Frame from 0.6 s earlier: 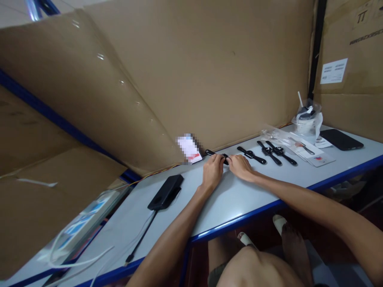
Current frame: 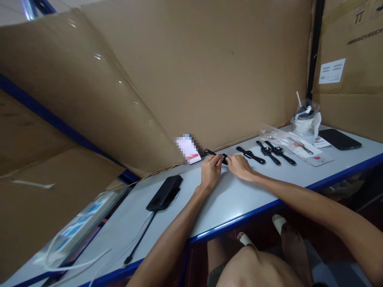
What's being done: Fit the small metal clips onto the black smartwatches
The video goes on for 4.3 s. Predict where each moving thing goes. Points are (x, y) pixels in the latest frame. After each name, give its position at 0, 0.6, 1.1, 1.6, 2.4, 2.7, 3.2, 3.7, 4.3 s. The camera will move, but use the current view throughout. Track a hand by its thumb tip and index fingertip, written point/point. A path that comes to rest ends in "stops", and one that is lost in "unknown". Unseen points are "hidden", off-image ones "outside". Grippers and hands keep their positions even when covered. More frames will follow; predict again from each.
right hand: (227, 159)/(228, 163) (227, 159)/(228, 163) (227, 159)/(228, 163) (227, 159)/(228, 163) (227, 158)/(228, 162) (227, 158)/(228, 162) (228, 157)/(228, 162) (229, 155)/(231, 160) (231, 156)/(237, 162)

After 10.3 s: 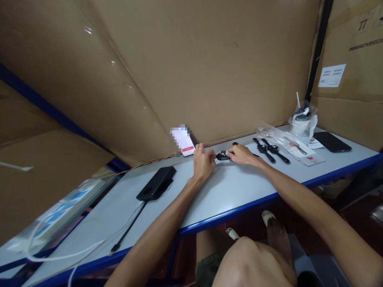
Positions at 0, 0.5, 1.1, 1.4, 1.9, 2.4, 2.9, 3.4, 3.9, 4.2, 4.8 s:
left hand: (210, 157)/(216, 159) (216, 156)/(221, 141) (213, 160)/(224, 150) (212, 159)/(218, 162) (211, 158)/(218, 158) (213, 159)/(215, 134) (213, 160)/(224, 155) (211, 159)/(217, 162) (209, 156)/(213, 135) (212, 157)/(214, 135) (215, 159)/(226, 153)

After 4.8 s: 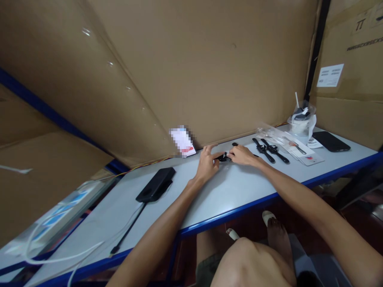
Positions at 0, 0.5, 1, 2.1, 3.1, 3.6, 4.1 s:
black smartwatch: (225, 157) (225, 157) (226, 153) (230, 154) (226, 144) (215, 147) (212, 148)
left hand: (215, 160)/(225, 153) (216, 160)/(227, 154) (219, 161)/(225, 148) (222, 160)/(225, 153) (215, 147)/(215, 153) (214, 146)/(216, 153) (209, 147)/(210, 154)
right hand: (227, 155)/(231, 159) (227, 154)/(232, 160) (228, 150)/(233, 158) (230, 147)/(235, 154) (228, 136)/(231, 149) (218, 143)/(220, 155) (215, 154)/(217, 156)

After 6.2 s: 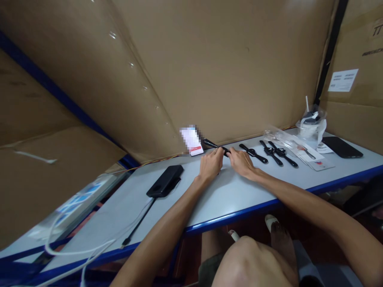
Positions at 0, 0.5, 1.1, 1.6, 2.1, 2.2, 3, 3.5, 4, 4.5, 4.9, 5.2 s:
black smartwatch: (223, 150) (226, 149) (226, 150) (226, 149) (227, 150) (227, 150) (227, 150) (229, 149) stops
left hand: (223, 152)/(223, 156) (224, 149)/(227, 155) (224, 149)/(226, 156) (227, 153)/(225, 156) (227, 151)/(227, 157) (225, 151)/(226, 157) (228, 152)/(228, 156) (227, 156)/(231, 153) (228, 155)/(231, 150) (227, 154)/(230, 150) (227, 157)/(232, 153) (226, 154)/(228, 154)

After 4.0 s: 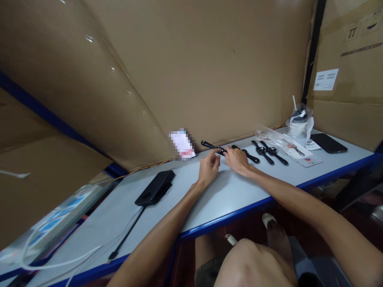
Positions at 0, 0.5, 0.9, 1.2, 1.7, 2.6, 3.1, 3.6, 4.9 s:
left hand: (220, 156)/(222, 151) (218, 156)/(221, 151) (219, 159)/(223, 155) (218, 156)/(219, 156) (219, 155)/(216, 151) (214, 153)/(215, 153) (216, 151)/(217, 159) (212, 151)/(213, 154) (221, 153)/(219, 159)
right hand: (225, 153)/(226, 153) (226, 152)/(227, 152) (225, 152)/(226, 153) (225, 152)/(225, 153) (223, 154)/(224, 156) (222, 156)/(222, 159) (222, 155)/(222, 160) (224, 152)/(223, 158) (224, 156)/(225, 156)

